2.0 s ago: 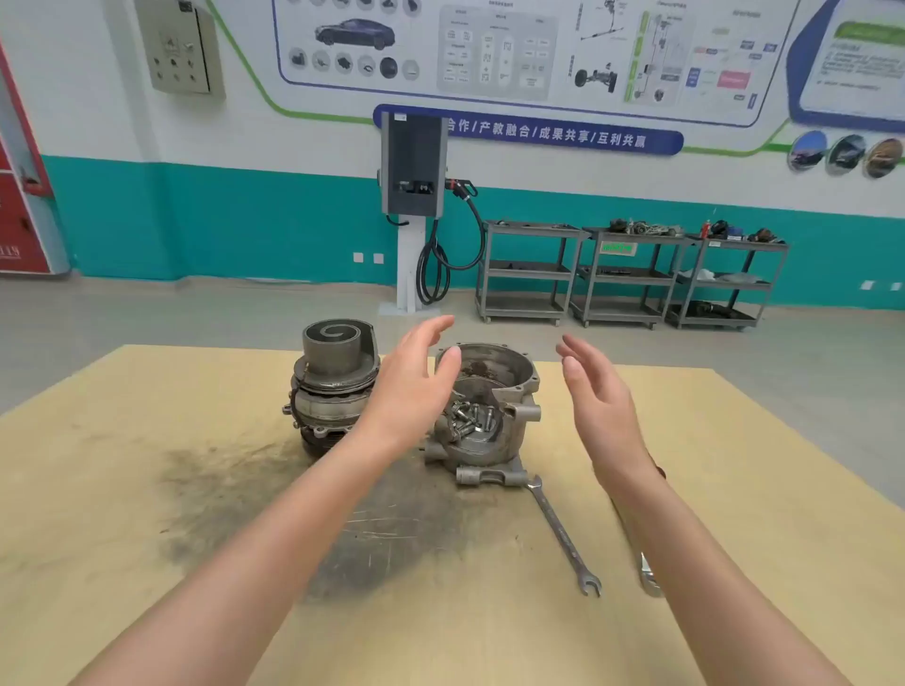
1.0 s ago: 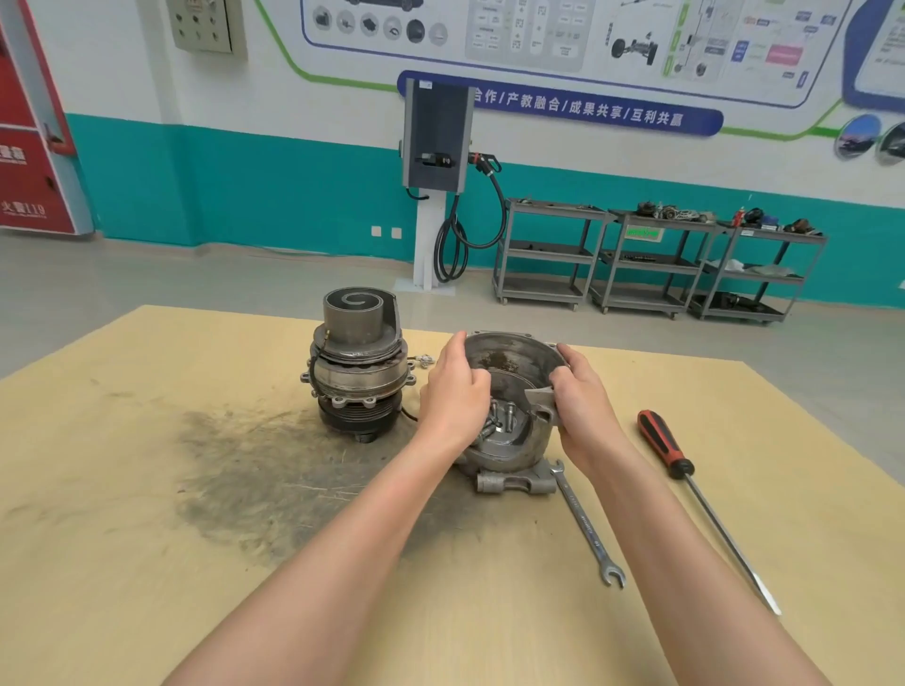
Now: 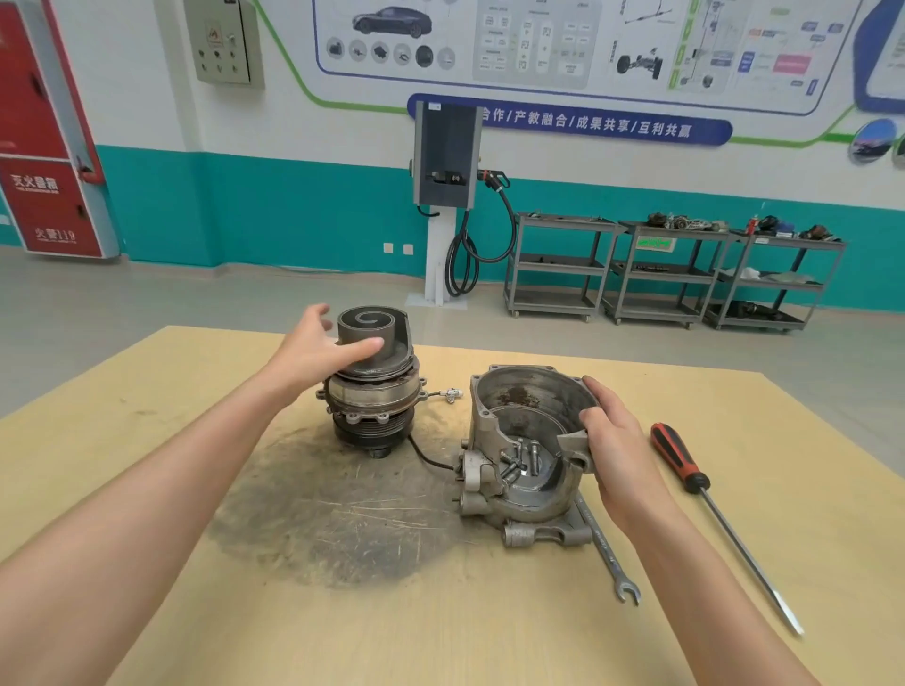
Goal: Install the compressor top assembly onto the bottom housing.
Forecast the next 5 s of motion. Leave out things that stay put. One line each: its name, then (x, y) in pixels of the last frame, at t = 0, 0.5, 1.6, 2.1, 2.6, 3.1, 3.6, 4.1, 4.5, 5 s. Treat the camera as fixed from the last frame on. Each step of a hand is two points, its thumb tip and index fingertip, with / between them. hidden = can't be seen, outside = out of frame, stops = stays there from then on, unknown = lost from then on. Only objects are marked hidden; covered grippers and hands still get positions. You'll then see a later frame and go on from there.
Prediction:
gray cast-metal compressor housing: (526, 450) (527, 451) (545, 450) (544, 450) (538, 437) (569, 432) (560, 433) (577, 438) stops
compressor top assembly with black pulley: (373, 402) (376, 401) (418, 469) (420, 468) (420, 468) (418, 460) stops
metal spiral scroll: (372, 341) (373, 341) (414, 389) stops
bunch of steel bolts: (520, 461) (520, 461) (520, 461) (520, 461) (520, 461) (542, 452) (558, 446) (568, 451) (567, 467) (556, 460)
left hand: (384, 340)/(329, 305) (395, 345)/(358, 324) (439, 394)/(403, 365) (424, 441)/(381, 374) (414, 433)/(374, 367) (569, 421)/(533, 349) (525, 396)/(513, 355) (543, 377)/(520, 347) (524, 385)/(530, 355) (518, 383)/(521, 354)
right hand: (585, 416)/(580, 375) (588, 414)/(583, 373) (606, 413)/(613, 373) (603, 412)/(607, 375) (598, 397)/(613, 363) (624, 427)/(654, 380) (610, 412)/(629, 370) (638, 439)/(668, 386) (644, 426)/(673, 381) (510, 642)/(578, 531)

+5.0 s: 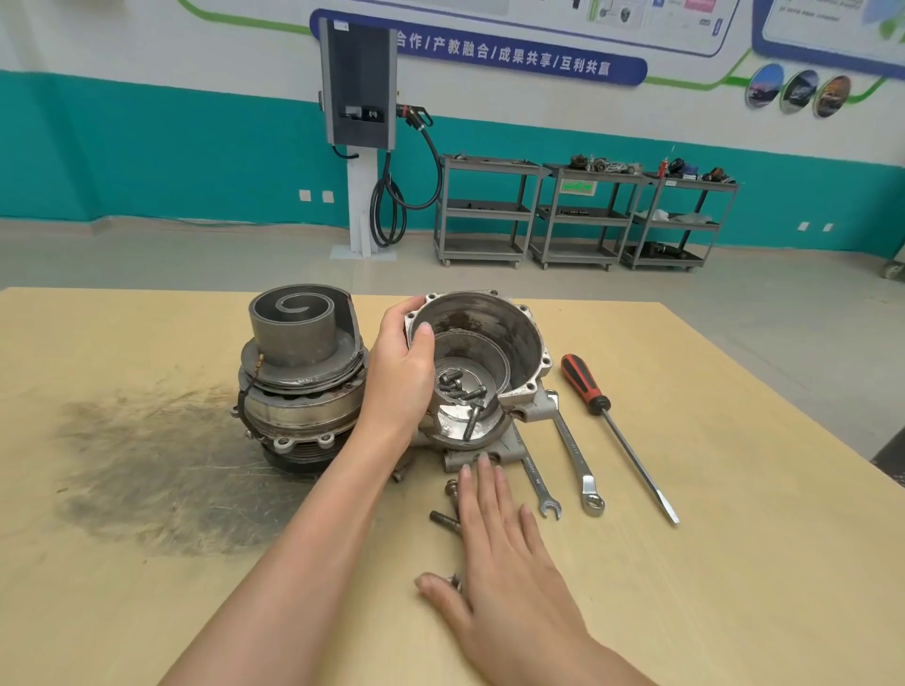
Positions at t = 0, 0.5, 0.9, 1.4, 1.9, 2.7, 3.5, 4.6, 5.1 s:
gray cast-metal compressor housing: (477, 373) (476, 375) (485, 374) (511, 367) (512, 370) (514, 369) (512, 367) (513, 376) (512, 358)
bunch of steel bolts: (461, 396) (464, 400) (472, 398) (516, 506) stops
box-end wrench: (573, 453) (573, 453) (573, 453) (573, 453) (573, 453) (573, 453) (573, 453) (584, 434) (599, 450)
left hand: (421, 322)/(425, 291) (421, 321)/(425, 292) (422, 304)/(428, 290) (454, 306)/(455, 299) (453, 310)/(460, 314) (456, 298)/(459, 305) (456, 301)/(452, 314) (452, 310)/(462, 314) (451, 303)/(458, 301)
right hand: (417, 575)/(483, 462) (421, 539)/(444, 461) (438, 527)/(449, 523) (458, 494)/(441, 494) (389, 448)/(403, 407) (478, 536)/(452, 492) (440, 505)/(423, 490) (592, 437)/(587, 424) (467, 429)/(478, 370)

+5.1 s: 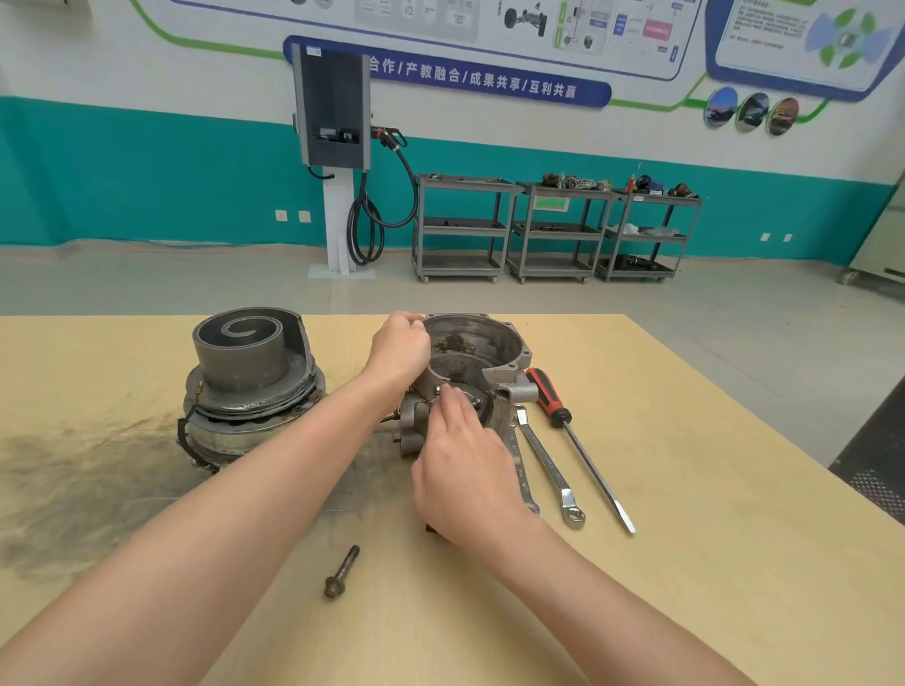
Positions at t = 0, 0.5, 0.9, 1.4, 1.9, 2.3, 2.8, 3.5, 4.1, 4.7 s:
gray cast-metal compressor housing: (472, 375) (475, 373) (473, 373) (472, 381) (465, 391) (462, 393) (472, 378) (464, 371) (463, 382) (465, 381)
bunch of steel bolts: (446, 527) (446, 527) (446, 527) (446, 527) (446, 527) (446, 527) (437, 523) (450, 512) (455, 496) (457, 495)
left hand: (409, 322)/(418, 319) (410, 323)/(419, 318) (411, 326)/(435, 332) (413, 323)/(426, 325) (429, 399)/(395, 346) (415, 427)/(378, 382) (432, 475)/(399, 415) (513, 536)/(406, 419) (502, 491)/(408, 426) (496, 492)/(415, 424)
right hand: (424, 448)/(435, 388) (423, 440)/(436, 376) (424, 429)/(437, 404) (443, 434)/(448, 440) (548, 349)/(563, 342) (511, 373)/(503, 365) (526, 383)/(501, 350) (516, 381)/(510, 332) (512, 413)/(516, 352) (516, 412)/(522, 349)

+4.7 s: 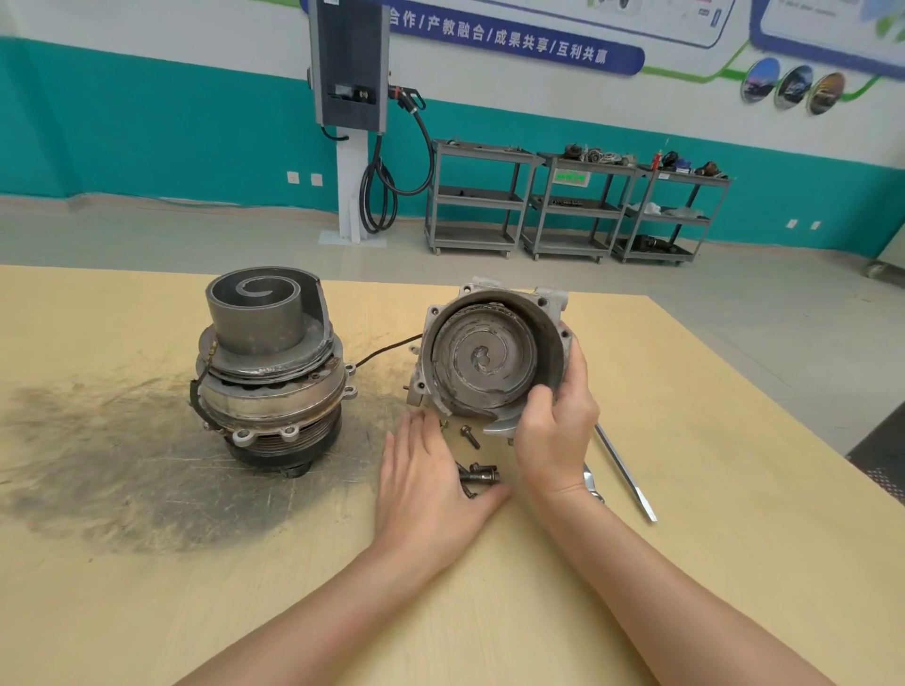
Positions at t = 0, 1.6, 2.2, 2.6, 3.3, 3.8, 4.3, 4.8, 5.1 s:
gray cast-metal compressor housing: (489, 356) (444, 347) (434, 356) (426, 362) (435, 384) (423, 394) (427, 392) (425, 411) (425, 411)
metal spiral scroll: (264, 321) (264, 321) (264, 321) (264, 321) (264, 321) (269, 317) (230, 203) (425, 255) (434, 251)
bunch of steel bolts: (478, 474) hidden hidden (517, 443) stops
open-end wrench: hidden (543, 448) hidden hidden (563, 444) stops
left hand: (514, 472)/(432, 397) (540, 447)/(533, 451) unknown
right hand: (540, 392)/(550, 326) (505, 327)/(486, 316) unknown

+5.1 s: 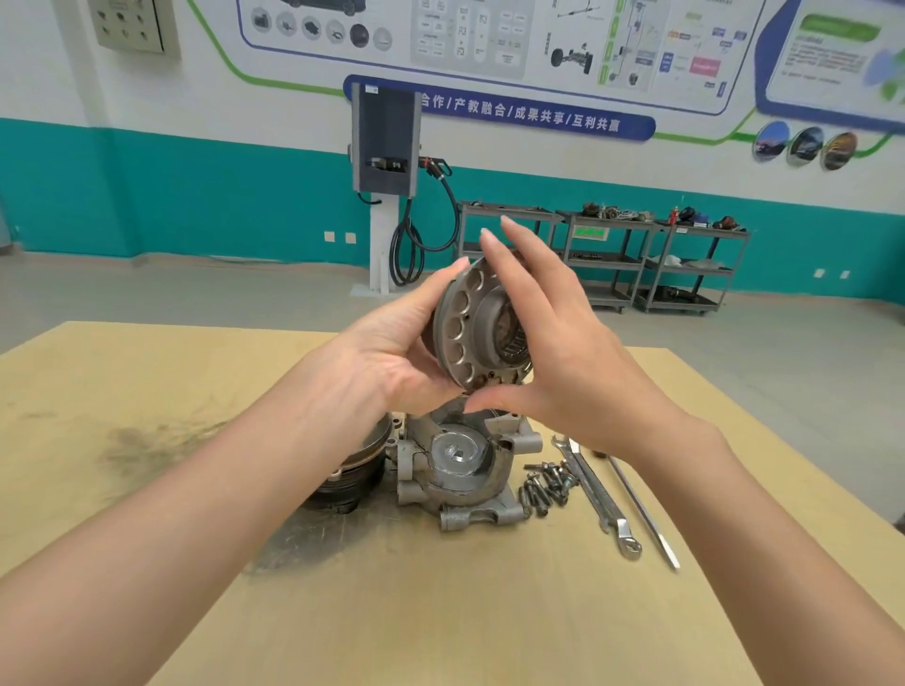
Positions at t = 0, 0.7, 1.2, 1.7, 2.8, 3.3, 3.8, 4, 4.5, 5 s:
gray cast-metal compressor housing: (460, 460) (460, 460) (460, 460) (460, 460) (460, 460) (460, 460) (459, 440) stops
compressor top assembly with black pulley: (353, 472) (353, 472) (353, 472) (353, 472) (353, 472) (353, 472) (353, 472) (353, 472) (330, 426) (332, 454)
metal spiral scroll: (478, 322) (482, 344) (473, 330) (477, 342) (455, 422) (459, 420) (459, 420) (459, 420) (462, 418) (462, 408)
left hand: (487, 264)/(507, 306) (494, 418)/(461, 270) (519, 381)/(475, 308) (478, 375)/(472, 322) (430, 362)/(421, 317) (396, 344)/(399, 299) (361, 384)/(373, 351) (333, 384)/(336, 348) (350, 419)/(325, 356) (385, 458)/(390, 375)
right hand: (462, 407)/(482, 234) (449, 319)/(479, 332) (474, 312)/(488, 266) (466, 304)/(485, 294) (423, 403)/(457, 378) (478, 322)/(500, 311) (497, 399)/(515, 351) (460, 399)/(526, 345) (486, 428)/(522, 352) (503, 418)/(492, 346)

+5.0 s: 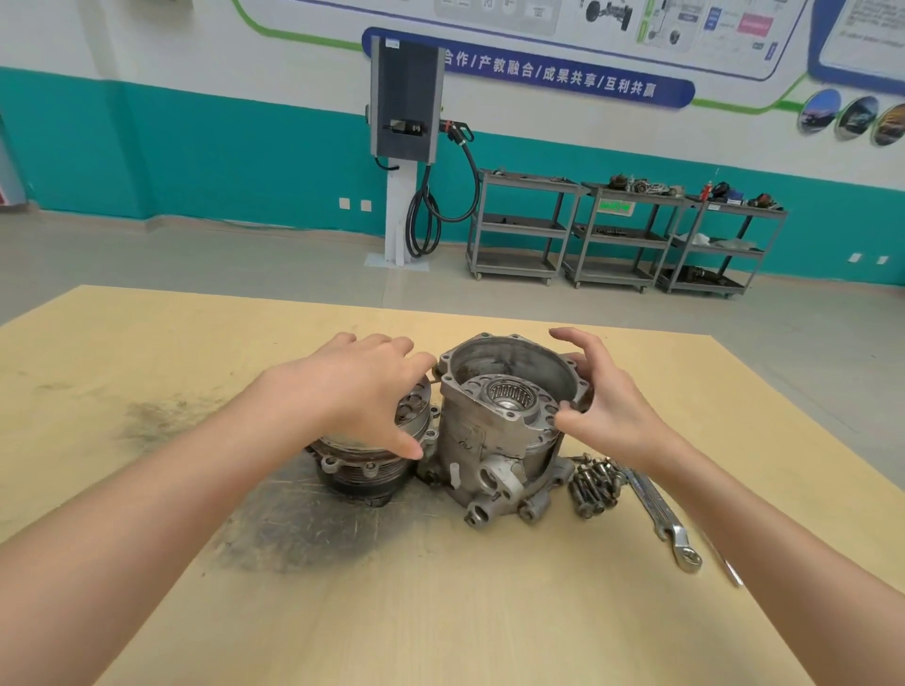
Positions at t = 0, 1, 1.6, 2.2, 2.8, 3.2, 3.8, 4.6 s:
gray cast-metal compressor housing: (506, 431) (508, 445) (497, 453) stops
compressor top assembly with black pulley: (371, 450) (355, 452) (354, 438) (348, 439) (351, 444) (357, 440) (329, 407) (360, 300)
left hand: (424, 452)/(427, 360) (391, 471)/(429, 384) (269, 350)/(285, 326) (269, 392)/(288, 340) (352, 529)/(293, 449) (373, 497)/(328, 423) (360, 462)/(332, 386) (285, 304)/(343, 271)
right hand: (555, 414)/(544, 333) (558, 403)/(565, 332) (575, 380)/(575, 303) (343, 457)/(301, 343) (338, 471)/(289, 382) (332, 468)/(289, 378) (303, 428)/(267, 339) (353, 281)/(337, 185)

